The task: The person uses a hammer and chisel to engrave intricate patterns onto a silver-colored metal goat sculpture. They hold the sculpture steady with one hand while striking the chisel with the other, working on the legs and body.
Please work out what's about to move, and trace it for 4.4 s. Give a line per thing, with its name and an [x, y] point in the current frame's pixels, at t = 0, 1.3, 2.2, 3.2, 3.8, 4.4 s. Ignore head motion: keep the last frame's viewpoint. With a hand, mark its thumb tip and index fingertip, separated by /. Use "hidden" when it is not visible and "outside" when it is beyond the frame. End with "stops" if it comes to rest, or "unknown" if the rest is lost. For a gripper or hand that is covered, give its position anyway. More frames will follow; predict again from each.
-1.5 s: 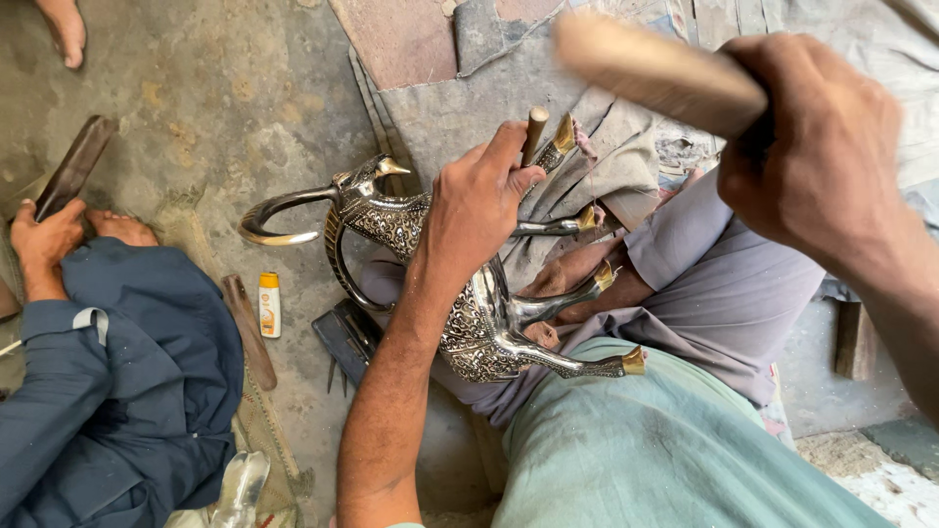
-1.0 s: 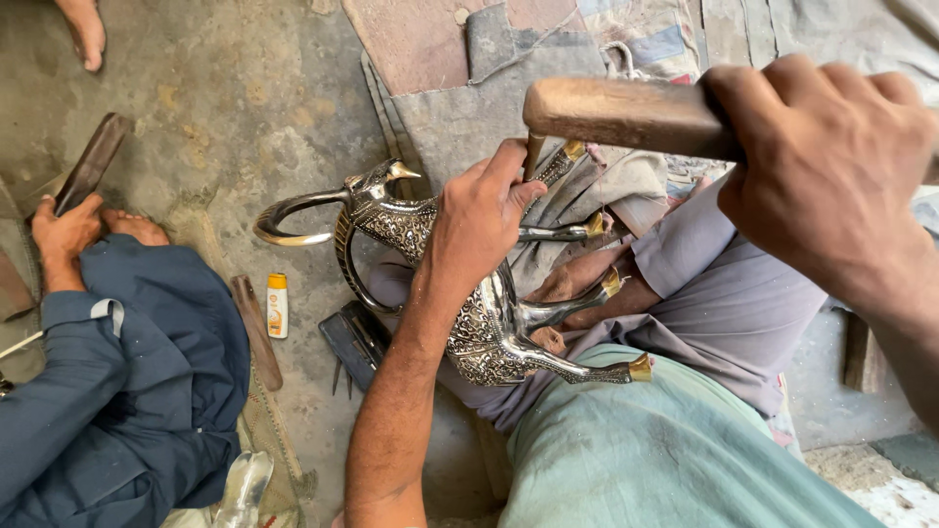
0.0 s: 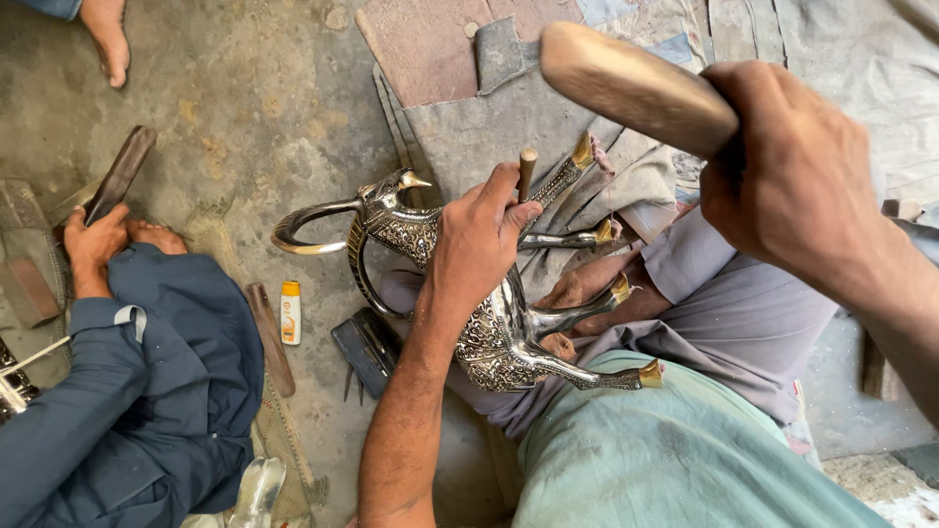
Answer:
engraved metal goat sculpture: [481, 305] [488, 302] [486, 315] [491, 322] [500, 318] [503, 321]
wooden striking stick: [675, 103] [689, 148] [639, 111] [635, 101] [613, 107] [604, 136]
small metal chisel: [525, 176] [529, 182] [516, 185] [519, 188] [506, 195] [500, 201]
left hand: [542, 205]/[521, 173] [537, 217]/[520, 180] [529, 219]/[509, 187] [528, 220]/[508, 198] [525, 224]/[500, 203] [521, 226]/[497, 209]
right hand: [718, 151]/[696, 91] [718, 166]/[695, 113] [721, 142]/[685, 90] [692, 137]/[663, 103] [695, 144]/[658, 96] [673, 138]/[632, 88]

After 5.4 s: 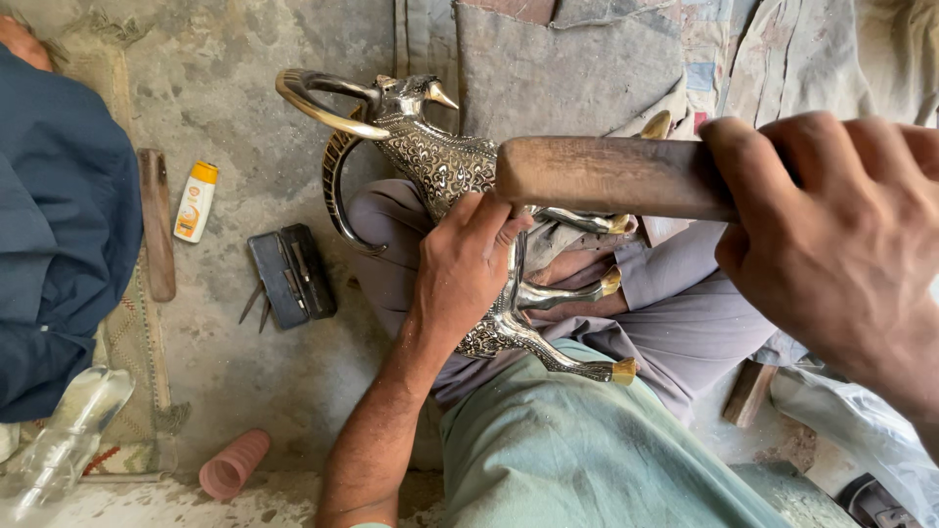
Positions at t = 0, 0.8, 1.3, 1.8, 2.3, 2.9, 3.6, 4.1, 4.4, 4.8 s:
engraved metal goat sculpture: [458, 176] [445, 175] [479, 244] [466, 252] [471, 238] [544, 257] [494, 222] [474, 214] [483, 203] [514, 217]
wooden striking stick: [690, 179] [667, 182] [742, 221] [690, 337] [606, 352] [608, 381] stops
small metal chisel: [514, 213] [444, 211] [400, 210] [313, 236] [317, 200] [246, 120] [267, 149] [283, 149] [294, 139] [317, 153]
left hand: [527, 219]/[518, 187] [520, 216]/[503, 205] [440, 215]/[421, 210] [330, 229]/[312, 218] [337, 199]/[325, 210] [291, 130]/[271, 80] [291, 145]/[289, 162] [299, 145]/[306, 159] [310, 133]/[311, 157] [338, 151]/[327, 171]
right hand: [741, 200]/[726, 136] [721, 209]/[708, 130] [756, 258]/[779, 195] [678, 358]/[707, 329] [520, 379]/[535, 334] [702, 368]/[700, 337] [630, 206]/[630, 221] [610, 187]/[616, 184] [693, 202]/[705, 179] [670, 288]/[684, 252]

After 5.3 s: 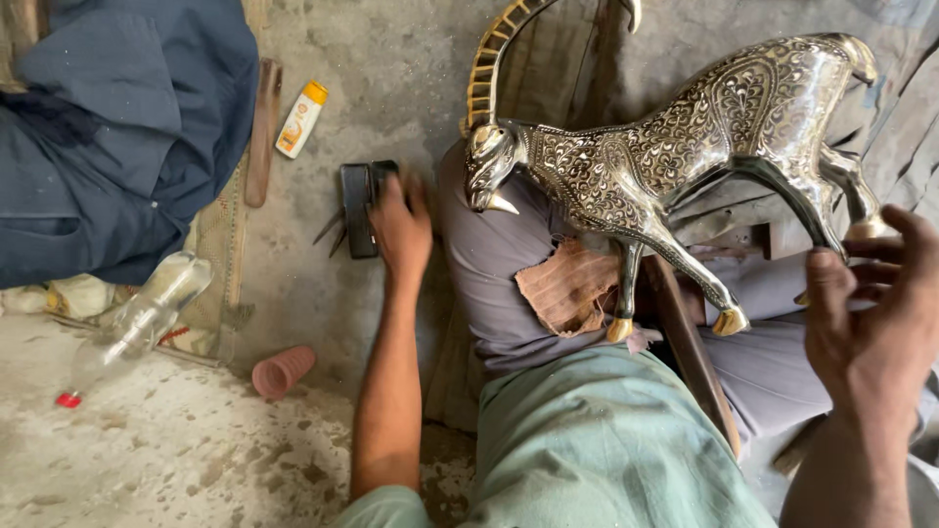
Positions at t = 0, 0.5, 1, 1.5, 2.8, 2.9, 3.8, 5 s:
engraved metal goat sculpture: [668, 154] [615, 151] [615, 151] [615, 151] [645, 92] [641, 92] [648, 129] [655, 119]
wooden striking stick: [693, 356] [693, 356] [692, 364] [903, 340] [907, 179] [905, 204] outside outside
small metal chisel: [430, 139] [410, 199] [393, 253] [614, 122] [716, 132] [713, 138] [707, 126] [704, 122]
left hand: [414, 180]/[407, 178] [428, 250]/[429, 241] [421, 259]/[406, 254] [641, 149]/[629, 115] [709, 164]/[726, 110] [708, 163]/[726, 113] [731, 149]/[713, 132] [714, 153]/[705, 120]
right hand: [815, 250]/[882, 222] [739, 359]/[762, 335] [683, 391]/[727, 363] [854, 410]/[911, 388] [933, 224]/outside [928, 235]/outside outside outside

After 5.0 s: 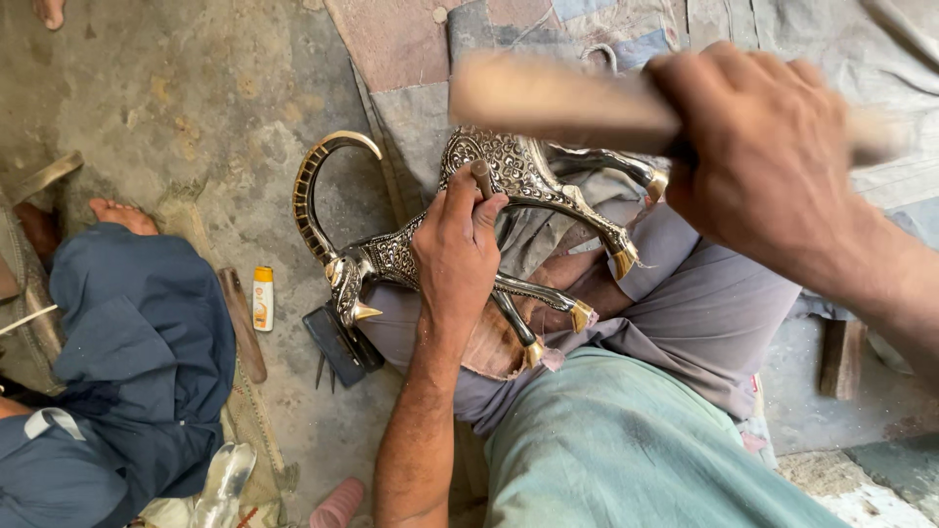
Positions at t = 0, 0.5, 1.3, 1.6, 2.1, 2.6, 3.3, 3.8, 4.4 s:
engraved metal goat sculpture: [499, 169] [454, 173] [451, 175] [458, 166] [460, 170] [451, 177] [451, 175] [449, 182] [451, 186]
wooden striking stick: [653, 114] [645, 128] [660, 129] [648, 133] [634, 125] [639, 148] [627, 129] [626, 152] [630, 153]
small metal chisel: [483, 180] [487, 189] [490, 184] [485, 186] [487, 191] [484, 201] [479, 197] [480, 214] [478, 205]
left hand: [506, 196]/[481, 180] [504, 201]/[482, 181] [507, 205]/[485, 177] [504, 206]/[479, 179] [503, 211]/[482, 177] [500, 213]/[478, 182] [496, 216]/[475, 185] stops
right hand: [673, 126]/[668, 71] [671, 125]/[663, 89] [688, 130]/[674, 101] [681, 148]/[668, 107] [691, 147]/[671, 105] [673, 144]/[652, 111] [686, 148]/[658, 110] [680, 152]/[654, 113] [674, 132]/[644, 108]

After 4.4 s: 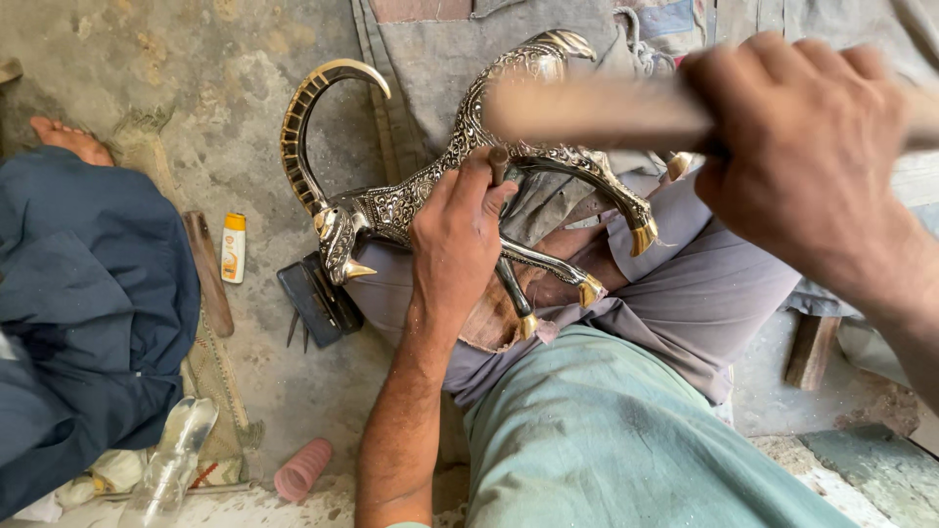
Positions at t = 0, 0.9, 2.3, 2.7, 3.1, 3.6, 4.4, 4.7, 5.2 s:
engraved metal goat sculpture: [465, 144] [460, 143] [440, 176] [439, 177] [430, 184] [428, 190] [490, 173] [496, 178] [501, 129]
wooden striking stick: [682, 117] [685, 114] [686, 132] [684, 136] [683, 139] [680, 118] [635, 81] [654, 92] [716, 53]
small metal chisel: [499, 166] [496, 177] [488, 192] [486, 193] [485, 195] [484, 198] [461, 186] [476, 186] [483, 150]
left hand: [514, 185]/[494, 154] [513, 188]/[494, 162] [509, 191]/[486, 178] [507, 192]/[485, 188] [511, 193]/[485, 191] [505, 199]/[483, 202] [491, 194]/[462, 193] [496, 196]/[472, 185] [515, 157]/[485, 130]
right hand: [734, 98]/[710, 65] [699, 111]/[700, 78] [702, 140]/[684, 98] [701, 133]/[682, 94] [683, 144]/[672, 95] [679, 124]/[660, 87] [634, 72]/[621, 44] [690, 89]/[690, 68] [745, 109]/[739, 29]

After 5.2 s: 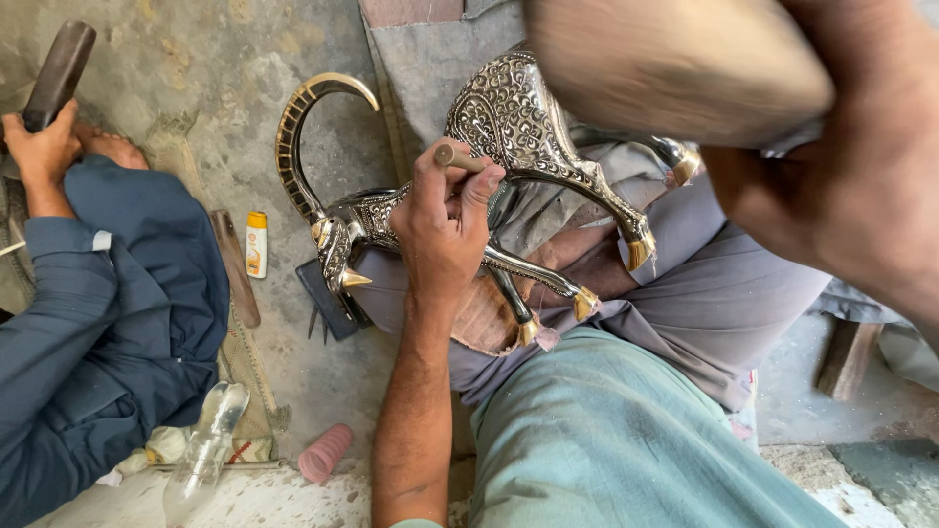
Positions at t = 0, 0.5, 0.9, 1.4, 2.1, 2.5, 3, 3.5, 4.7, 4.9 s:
engraved metal goat sculpture: [481, 139] [497, 157] [504, 150] [506, 158] [494, 147] [403, 196] [405, 190] [401, 194] [405, 194] [424, 174]
wooden striking stick: [690, 66] [629, 94] [627, 87] [641, 95] [608, 92] [622, 113] [633, 113] [614, 112] [619, 145] [610, 175]
left hand: [496, 168]/[466, 140] [495, 163]/[474, 152] [497, 160]/[473, 156] [499, 164]/[473, 168] [494, 170]/[470, 155] [492, 175]/[468, 160] [493, 177]/[470, 178] [488, 184]/[470, 174] [479, 197]/[460, 180] [474, 204]/[456, 184]
right hand: [725, 123]/[709, 43] [693, 105]/[679, 48] [693, 92]/[676, 55] [695, 92]/[666, 49] [667, 121]/[644, 61] [676, 114]/[648, 62] [676, 130]/[649, 64] [683, 120]/[643, 69] [686, 160]/[648, 89] [684, 176]/[633, 106]

